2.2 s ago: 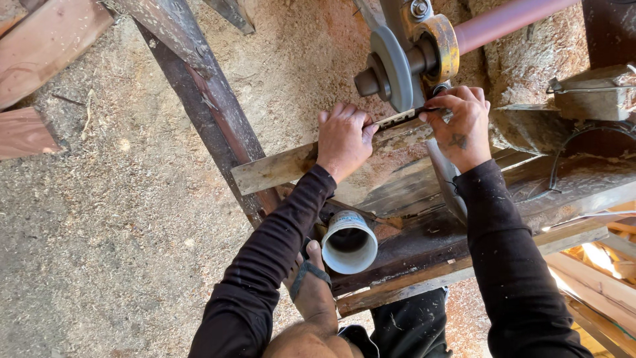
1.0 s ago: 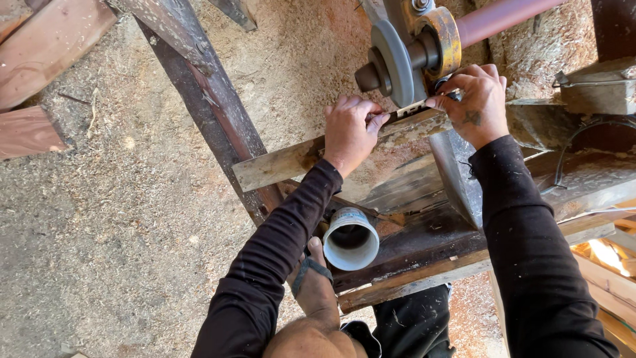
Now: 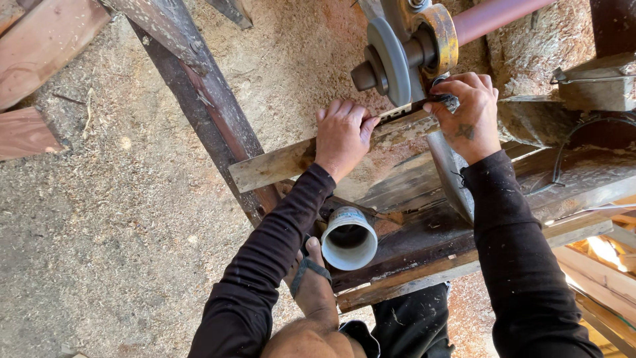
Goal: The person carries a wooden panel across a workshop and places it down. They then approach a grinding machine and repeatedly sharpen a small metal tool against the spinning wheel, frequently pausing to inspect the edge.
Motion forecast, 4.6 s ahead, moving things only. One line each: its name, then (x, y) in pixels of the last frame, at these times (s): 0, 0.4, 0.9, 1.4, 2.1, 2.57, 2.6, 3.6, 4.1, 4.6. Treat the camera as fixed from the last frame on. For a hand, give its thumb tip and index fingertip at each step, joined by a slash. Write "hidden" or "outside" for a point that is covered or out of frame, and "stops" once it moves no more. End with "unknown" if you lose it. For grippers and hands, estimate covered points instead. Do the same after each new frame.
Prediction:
left hand: (378, 120)/(364, 123) (381, 120)/(368, 123) (386, 119)/(372, 111) (391, 119)/(378, 115) (378, 121)/(364, 125) (392, 118)/(380, 116) (392, 119)/(379, 114) (391, 116)/(379, 115) (375, 124)/(362, 127) (387, 121)/(373, 123)
right hand: (427, 107)/(434, 90) (406, 118)/(421, 99) (415, 108)/(434, 94) (412, 109)/(431, 94) (423, 110)/(432, 95) (407, 113)/(423, 97) (408, 112)/(424, 96) (408, 112)/(425, 95) (420, 111)/(430, 97) (402, 117)/(419, 101)

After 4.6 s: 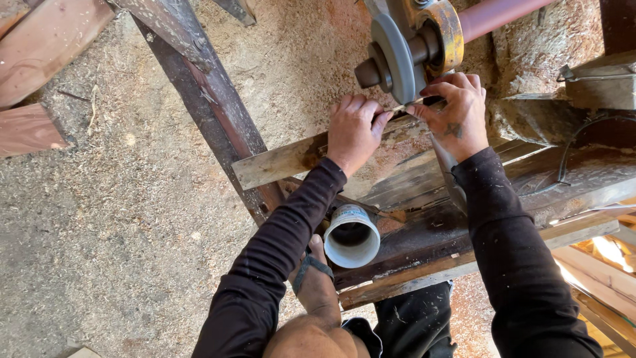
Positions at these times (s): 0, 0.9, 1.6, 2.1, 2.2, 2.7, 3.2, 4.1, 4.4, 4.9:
small slotted metal blade: (399, 108) (412, 105) (403, 110) (395, 112) (394, 112) (400, 108) (409, 106) (403, 110) (395, 114) (398, 113)
left hand: (392, 116)/(378, 118) (388, 118)/(374, 112) (390, 115)/(378, 116) (377, 119)/(364, 122) (377, 120)/(365, 122) (388, 117)/(375, 120) (386, 118)/(373, 113) (391, 117)/(378, 118) (377, 123)/(365, 125) (383, 122)/(371, 124)
right hand: (407, 112)/(425, 95) (432, 101)/(448, 88) (413, 112)/(434, 92) (428, 107)/(439, 95) (424, 109)/(436, 95) (409, 113)/(425, 98) (427, 103)/(444, 91) (416, 109)/(432, 95) (442, 95)/(447, 93) (416, 112)/(429, 100)

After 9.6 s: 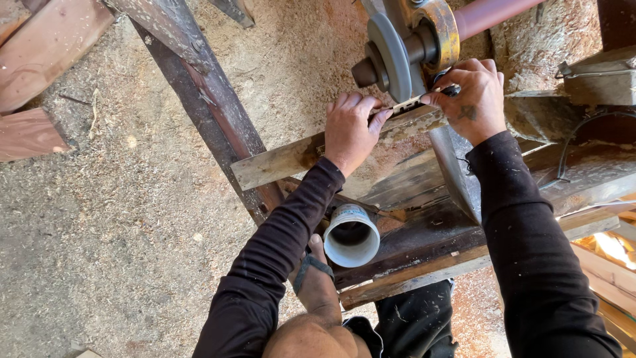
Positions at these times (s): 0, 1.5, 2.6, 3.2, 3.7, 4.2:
small slotted metal blade: (406, 103) (398, 107) (404, 103) (394, 110) (398, 107) (401, 107)
left hand: (390, 114)/(376, 110) (384, 116)/(372, 120) (396, 112)/(383, 111) (377, 119)/(365, 122) (387, 117)/(376, 118) (393, 120)/(378, 113)
right hand: (421, 103)/(439, 88) (413, 107)/(427, 95) (416, 104)/(431, 90) (415, 110)/(426, 99) (411, 110)/(425, 96) (413, 108)/(432, 94)

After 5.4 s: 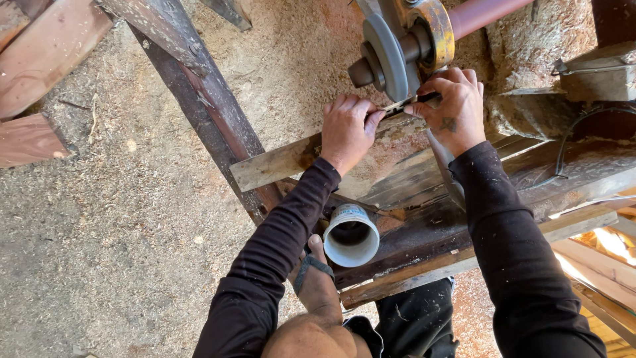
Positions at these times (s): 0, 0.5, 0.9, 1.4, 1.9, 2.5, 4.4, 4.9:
small slotted metal blade: (396, 106) (394, 107) (398, 106) (402, 104) (404, 104) (395, 107) hidden (356, 145)
right hand: (406, 112)/(423, 94) (406, 110)/(420, 95) (411, 107)/(429, 91) (418, 103)/(436, 89) (420, 102)/(437, 87) (408, 111)/(423, 95) unknown

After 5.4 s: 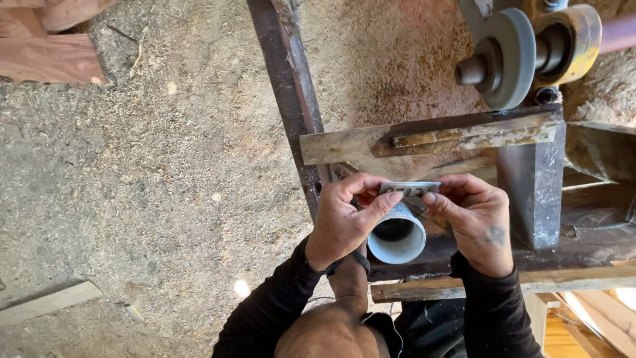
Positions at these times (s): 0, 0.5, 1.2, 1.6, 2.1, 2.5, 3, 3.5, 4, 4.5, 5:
small slotted metal blade: (409, 189) (426, 201) (432, 194) (428, 215) (426, 216) (425, 215) (421, 203) (421, 208) (416, 206) (424, 186) (491, 140)
left hand: (396, 198)/(396, 188) (431, 221)/(421, 200) (426, 209)/(419, 195) (420, 227)/(413, 203) (421, 238)/(409, 205) (417, 228)/(406, 204) (418, 211)/(403, 192) (414, 197)/(402, 196) (406, 194)/(396, 193) (407, 186)/(405, 178) (465, 136)/(456, 135)
right hand: (433, 198)/(436, 187) (437, 198)/(433, 184) (447, 203)/(449, 185) (451, 217)/(460, 213) (449, 219)/(457, 217) (442, 218)/(453, 214) (431, 210)/(441, 199) (440, 201)/(438, 199) (438, 193)/(431, 202) (440, 191)/(444, 183) (517, 143)/(528, 132)

